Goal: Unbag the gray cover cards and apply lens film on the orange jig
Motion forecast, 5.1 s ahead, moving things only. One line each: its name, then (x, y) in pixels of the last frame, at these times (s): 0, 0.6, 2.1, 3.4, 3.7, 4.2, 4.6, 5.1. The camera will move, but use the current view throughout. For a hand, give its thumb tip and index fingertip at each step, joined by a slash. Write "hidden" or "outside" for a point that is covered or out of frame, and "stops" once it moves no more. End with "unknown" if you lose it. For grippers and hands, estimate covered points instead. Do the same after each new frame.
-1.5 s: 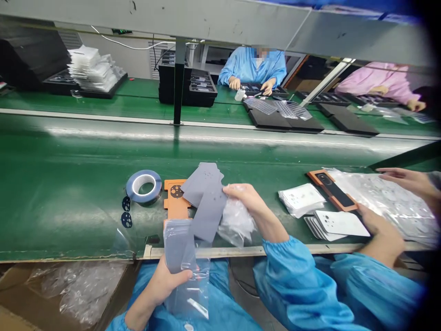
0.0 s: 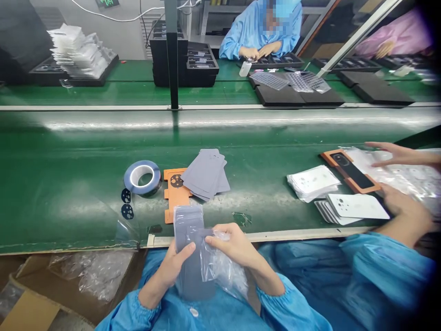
stack of bagged gray cover cards: (189, 241) (188, 249) (185, 237) (180, 239) (177, 235) (190, 236) (187, 239) (182, 247)
bunch of empty clear plastic bags: (229, 273) (232, 269) (244, 255) (236, 183) (247, 194) (231, 254) (238, 267) (231, 278)
gray cover card: (199, 263) (199, 266) (208, 175) hidden hidden hidden hidden hidden
gray cover card: hidden hidden (191, 252) (209, 173) stops
gray cover card: hidden hidden hidden hidden hidden (195, 249) (200, 260) (194, 263)
left hand: (196, 244)/(197, 235) (198, 264)/(197, 243) (193, 238)/(194, 231) (193, 256)/(193, 247) (190, 247)/(192, 240) (192, 234)/(198, 231) (196, 245)/(195, 234) (193, 257)/(192, 239)
right hand: (206, 238)/(211, 246) (208, 237)/(211, 243) (233, 228)/(227, 221) (224, 154)/(227, 159) (231, 164)/(234, 162) (225, 228)/(235, 233) (215, 234)/(212, 230) (201, 247)/(207, 253)

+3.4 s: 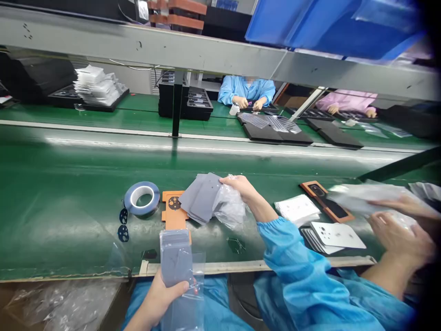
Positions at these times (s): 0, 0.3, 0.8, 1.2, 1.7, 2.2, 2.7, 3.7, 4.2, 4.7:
stack of bagged gray cover cards: (176, 264) (174, 259) (187, 261) (183, 265) (178, 274) (178, 268) (172, 262) (180, 271) (182, 275) (171, 269)
bunch of empty clear plastic bags: (230, 208) (240, 219) (227, 281) (234, 295) (228, 310) (231, 227) (241, 234) (222, 301) (225, 297) (232, 209)
gray cover card: hidden hidden (190, 278) (195, 291) (189, 295) (207, 221) (204, 196) (204, 196) (204, 196) hidden
gray cover card: hidden hidden hidden hidden hidden hidden hidden (188, 294) (190, 291) (204, 196)
left hand: (190, 283)/(189, 274) (187, 273)/(188, 265) (189, 258)/(194, 256) (193, 271)/(192, 260) (190, 285)/(187, 265) (189, 290)/(186, 277) (186, 271)/(185, 264) (189, 277)/(188, 262) (191, 291)/(189, 268) (182, 280)/(181, 269)
right hand: (219, 181)/(222, 185) (226, 190)/(228, 188) (221, 253)/(230, 258) (212, 259)/(208, 255) (197, 274)/(203, 281) (217, 196)/(220, 200) (221, 206)/(222, 200) (197, 271)/(206, 280) (200, 255)/(201, 260) (221, 180)/(222, 182)

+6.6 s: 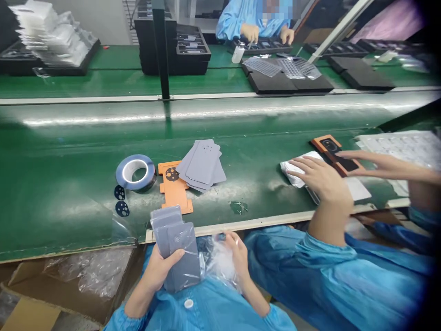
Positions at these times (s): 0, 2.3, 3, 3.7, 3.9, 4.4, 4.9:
stack of bagged gray cover cards: (172, 245) hidden outside (146, 328) (165, 307) (176, 281) (158, 244)
gray cover card: (184, 255) hidden outside outside outside (172, 313) (165, 176)
right hand: (221, 236)/(212, 234) (163, 266)/(164, 257) (212, 263)/(199, 264) (185, 271)/(182, 261) (199, 274)/(192, 271) (195, 257)/(199, 254) (205, 151)/(211, 143)

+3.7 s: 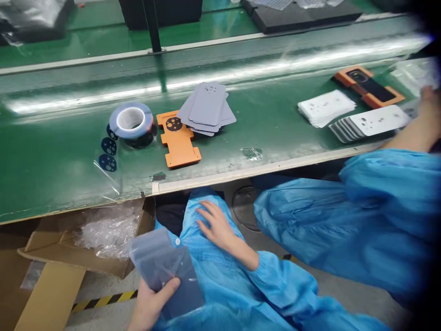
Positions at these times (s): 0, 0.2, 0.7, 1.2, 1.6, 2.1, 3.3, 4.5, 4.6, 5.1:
stack of bagged gray cover cards: (164, 271) (181, 250) (190, 222) (166, 178) (176, 178) (176, 195) (187, 197) (155, 169) (158, 168) (180, 173)
bunch of empty clear plastic bags: hidden hidden hidden hidden (211, 163) (209, 182) (235, 129) (224, 121) (226, 117) (208, 155)
gray cover card: (178, 280) (194, 260) (189, 214) (159, 27) (159, 27) (159, 27) (159, 27) (193, 82) (199, 85) (205, 95)
gray cover card: hidden hidden hidden hidden (185, 187) (191, 207) (205, 156) hidden hidden hidden
left hand: (176, 274)/(168, 264) (196, 256)/(191, 243) (202, 234)/(194, 215) (180, 178)/(178, 170) (171, 165)/(181, 171) (187, 196)/(186, 187) (201, 208)/(200, 205) (165, 167)/(171, 170) (169, 167)/(175, 169) (189, 168)/(190, 166)
right hand: (199, 223)/(195, 214) (215, 217)/(207, 218) (210, 190)/(213, 191) (211, 70)/(218, 68) (207, 150)/(198, 150) (189, 192)/(192, 196) (217, 110)/(217, 128) (209, 105)/(215, 125) (215, 102)/(222, 120) (189, 157)/(193, 165)

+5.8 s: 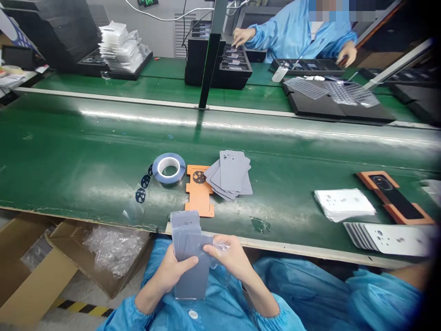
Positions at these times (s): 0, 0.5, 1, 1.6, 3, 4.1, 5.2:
stack of bagged gray cover cards: (187, 247) (186, 252) (188, 251) (186, 233) (186, 251) (192, 236) (185, 252)
bunch of empty clear plastic bags: (219, 252) (218, 245) (245, 210) (258, 182) (220, 250) (221, 246) (216, 255)
gray cover card: (195, 265) (194, 265) (213, 222) (231, 172) (230, 171) hidden hidden
gray cover card: hidden hidden hidden hidden (192, 265) (230, 173) (230, 173)
left hand: (198, 258)/(195, 242) (197, 261)/(195, 245) (198, 264)/(198, 253) (197, 241)/(195, 227) (193, 261)/(192, 247) (200, 241)/(199, 226) (192, 257)/(191, 247)
right hand: (203, 245)/(215, 256) (203, 240)/(207, 242) (234, 194)/(234, 200) (243, 174)/(245, 173) (200, 239)/(203, 243) (204, 238)/(211, 242) (198, 240)/(204, 247)

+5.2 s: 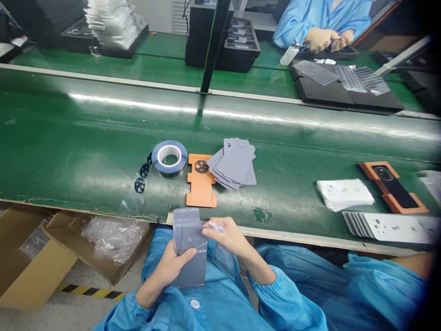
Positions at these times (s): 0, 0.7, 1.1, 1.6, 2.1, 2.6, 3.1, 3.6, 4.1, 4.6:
stack of bagged gray cover cards: (188, 242) (189, 236) (195, 227) (193, 233) (190, 241) (196, 243) (192, 229) (199, 237) (193, 245) (196, 244)
bunch of empty clear plastic bags: (220, 246) (271, 167) (242, 225) (235, 249) (223, 261) (261, 197) (263, 200) (241, 248) (229, 264) (246, 235)
gray cover card: (194, 254) (240, 163) (237, 162) (237, 162) (237, 162) hidden hidden hidden hidden hidden
gray cover card: hidden hidden hidden (203, 252) (197, 254) (233, 191) (243, 165) stops
gray cover card: hidden hidden hidden hidden hidden hidden hidden (202, 253) (198, 259) (206, 238)
left hand: (195, 248)/(194, 237) (199, 243)/(197, 234) (208, 233)/(205, 221) (203, 238)/(200, 227) (199, 252)/(198, 237) (204, 254)/(203, 246) (203, 234)/(201, 224) (204, 232)/(205, 227) (201, 249)/(201, 234) (204, 252)/(200, 236)
right hand: (201, 231)/(207, 237) (258, 140)/(264, 148) (221, 208)/(222, 201) (226, 219)/(224, 220) (205, 247)/(216, 250) (254, 166)/(256, 175) (258, 167)/(255, 167) (241, 224)/(247, 223) (206, 242)/(221, 249) (220, 210)/(222, 215)

